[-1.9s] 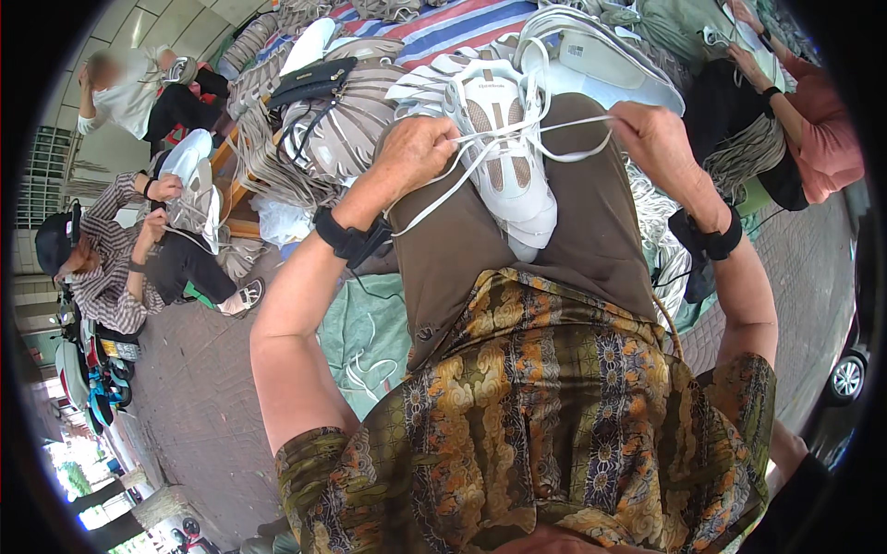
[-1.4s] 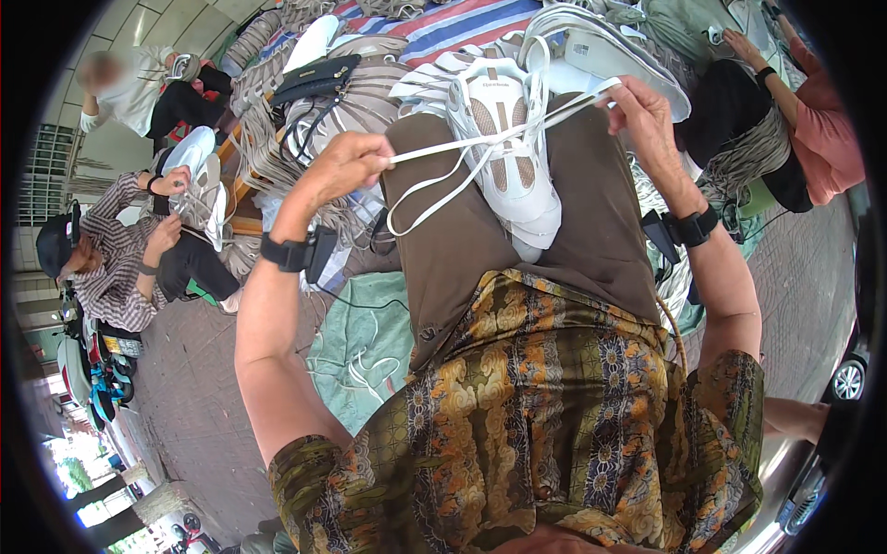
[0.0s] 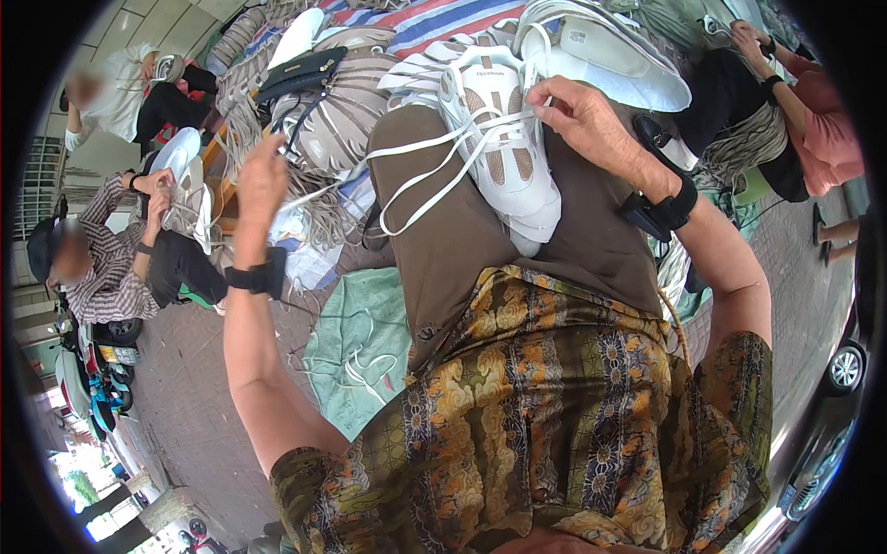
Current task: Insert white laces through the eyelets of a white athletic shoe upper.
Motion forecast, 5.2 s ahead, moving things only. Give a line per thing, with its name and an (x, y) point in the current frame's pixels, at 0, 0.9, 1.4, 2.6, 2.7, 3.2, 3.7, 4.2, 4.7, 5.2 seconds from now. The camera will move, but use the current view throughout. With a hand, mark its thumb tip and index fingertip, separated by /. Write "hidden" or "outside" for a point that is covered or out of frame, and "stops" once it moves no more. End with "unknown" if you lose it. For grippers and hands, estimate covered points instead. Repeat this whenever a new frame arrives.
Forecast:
left hand: (281, 154)/(282, 139) (440, 148)/(434, 150) (471, 139)/(473, 117) (421, 110)/(417, 113) (411, 108)/(408, 111) (470, 128)/(482, 118) (466, 132)/(470, 132) (476, 132)/(478, 125) (468, 141)/(474, 137) (467, 131)/(477, 119)
right hand: (537, 110)/(534, 107) (680, 109)/(689, 117) (762, 110)/(765, 114) (553, 80)/(542, 73) (560, 83)/(552, 76) (558, 82)/(567, 102) (568, 90)/(580, 111) (596, 105)/(587, 71) (547, 130)/(533, 110) (552, 118)/(546, 110)

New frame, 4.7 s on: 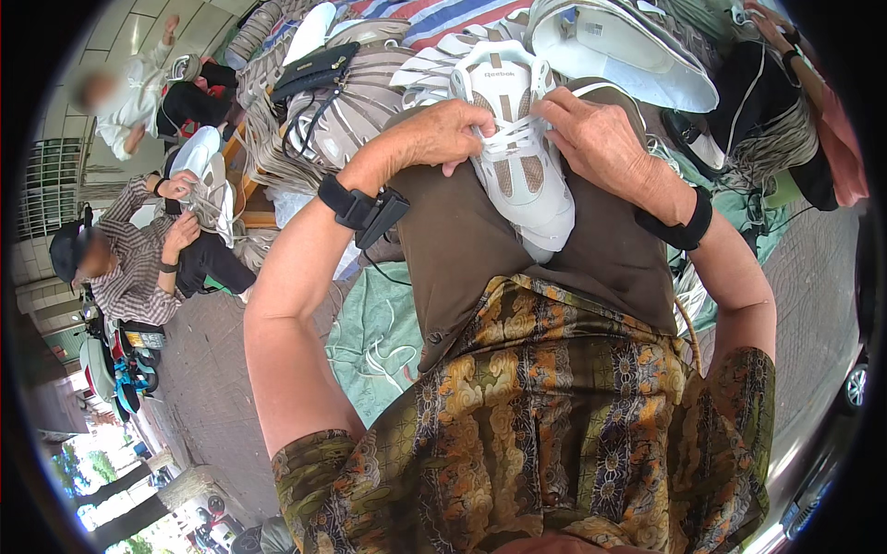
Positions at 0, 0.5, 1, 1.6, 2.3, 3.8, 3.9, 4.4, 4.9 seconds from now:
left hand: (477, 147)/(485, 142) (476, 138)/(486, 124) (438, 114)/(442, 106) (430, 118)/(433, 122) (420, 120)/(411, 128) (294, 180)/(290, 182) (258, 216)/(255, 218) (241, 287)/(242, 292) (241, 322)/(243, 323)
right hand: (560, 134)/(545, 114) (566, 120)/(560, 112) (606, 100)/(600, 89) (618, 92)/(610, 81) (589, 116)/(580, 107) (787, 195)/(787, 196) (795, 205)/(795, 206) (822, 246)/(821, 237) (805, 214)/(800, 206)

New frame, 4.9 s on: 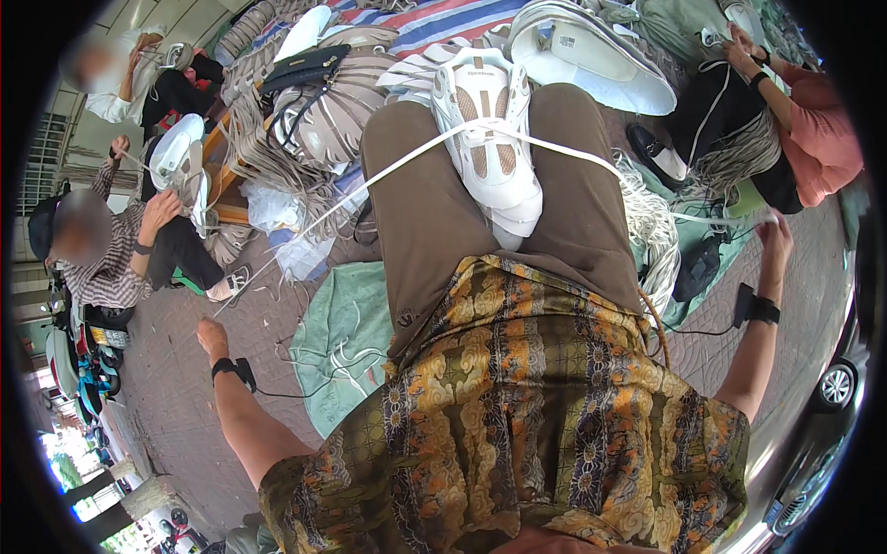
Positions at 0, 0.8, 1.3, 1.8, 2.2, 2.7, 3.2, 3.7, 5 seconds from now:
white shoelace: (485, 126) (482, 129) (483, 131) (485, 136) (489, 138) (489, 143) (521, 145) (469, 131) (483, 112)
white athletic shoe upper: (489, 144) (489, 144) (489, 148) (491, 151) (492, 157) (491, 163) (499, 176) (480, 135) (480, 135)
left hand: (211, 319)/(212, 320) (415, 113)/(421, 107) (439, 122)/(443, 118) (446, 121)/(456, 115) (455, 118)/(458, 118) (451, 119)/(448, 124) (498, 161)/(495, 155) (703, 309)/(682, 284) (435, 111)/(434, 115)
right hand: (773, 214)/(768, 207) (534, 112)/(527, 106) (532, 111)/(520, 99) (537, 113)/(516, 102) (517, 115)/(511, 113) (503, 123)/(497, 117) (467, 91)/(474, 99) (463, 80)/(434, 66) (649, 96)/(636, 88)

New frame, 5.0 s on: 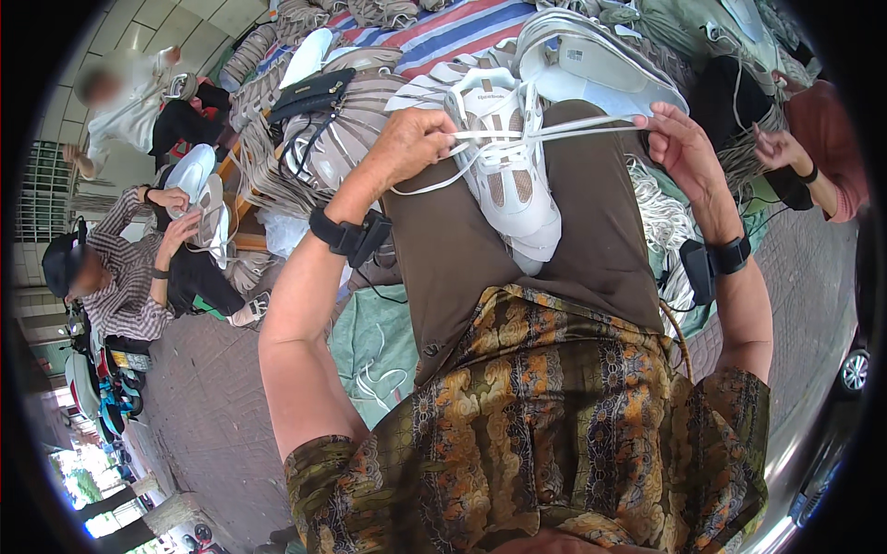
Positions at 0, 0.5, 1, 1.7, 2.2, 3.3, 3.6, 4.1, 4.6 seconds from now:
left hand: (452, 140)/(452, 143) (427, 126)/(424, 131) (402, 137)/(397, 141) (327, 188)/(326, 193) (252, 209)/(249, 213) (438, 145)/(442, 139) (458, 147)/(468, 137) (467, 145)/(474, 132) (449, 147)/(449, 130)
right hand: (661, 115)/(648, 107) (544, 164)/(539, 150) (558, 123)/(550, 113) (568, 114)/(572, 145) (529, 139)/(528, 146) (549, 114)/(556, 119) (635, 130)/(642, 138) (753, 150)/(752, 162) (695, 148)/(695, 134)

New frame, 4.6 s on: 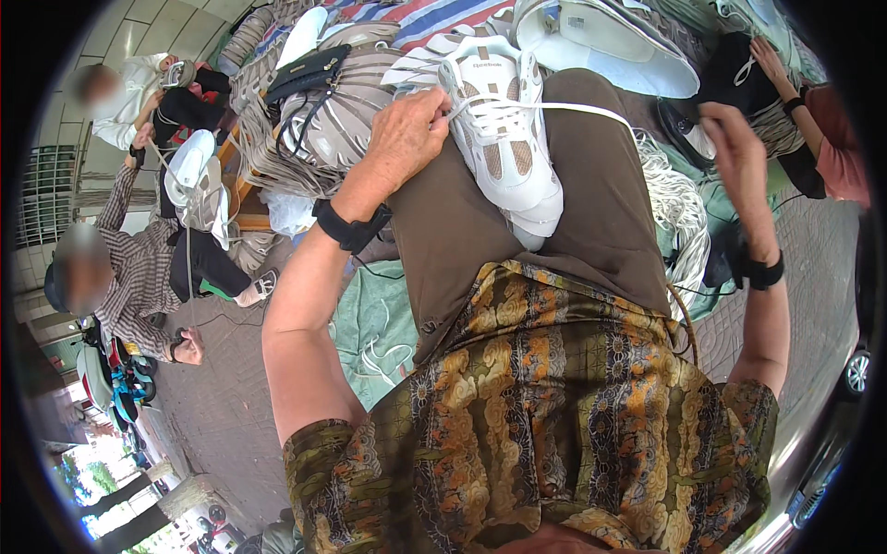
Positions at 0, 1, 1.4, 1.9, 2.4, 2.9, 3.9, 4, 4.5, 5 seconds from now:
left hand: (445, 119)/(445, 102) (370, 126)/(375, 122) (313, 134)/(315, 130) (244, 225)/(244, 225) (249, 271)/(247, 270) (254, 301)/(254, 301) (443, 101)/(448, 93) (443, 103)/(448, 94) (445, 111)/(451, 103) (449, 103)/(460, 93)
right hand: (707, 123)/(706, 108) (627, 95)/(621, 85) (699, 114)/(695, 106) (789, 195)/(789, 191) (791, 220)/(792, 214) (795, 225)/(792, 218) (542, 88)/(533, 85) (543, 88)/(534, 85) (545, 96)/(532, 91) (537, 90)/(514, 79)

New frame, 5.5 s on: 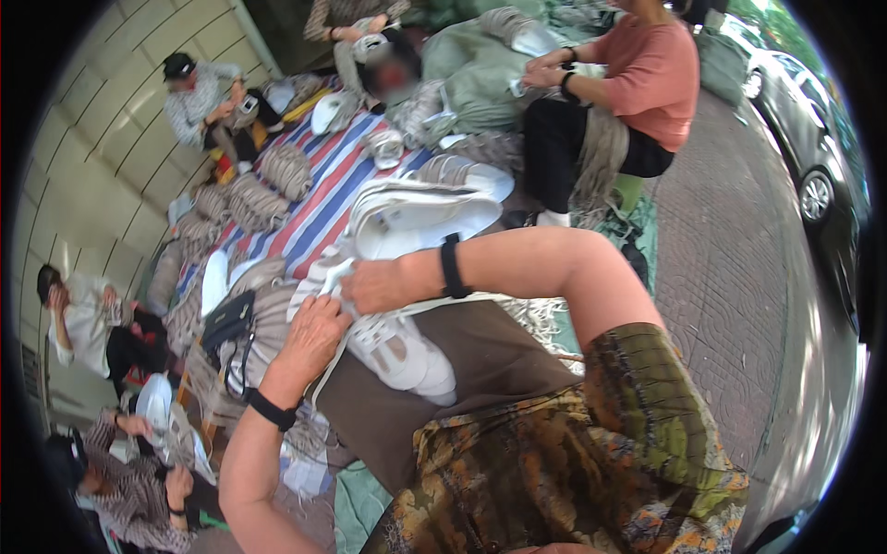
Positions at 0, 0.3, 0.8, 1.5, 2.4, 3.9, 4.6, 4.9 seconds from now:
white athletic shoe upper: (391, 346) (391, 340) (390, 342) (386, 326) (386, 338) stops
left hand: (337, 326)/(343, 323) (330, 330)/(342, 324) (344, 316)/(338, 316) (410, 363)/(409, 352) (328, 329)/(326, 315) (285, 355)/(283, 357) (266, 373)/(264, 371) (240, 380)/(238, 379)
right hand: (371, 303)/(370, 297) (378, 297)/(374, 292) (373, 306)/(360, 301) (320, 300)/(324, 301) (420, 328)/(409, 317) (404, 287)/(399, 297) (393, 315)/(402, 326) (383, 296)/(393, 307)

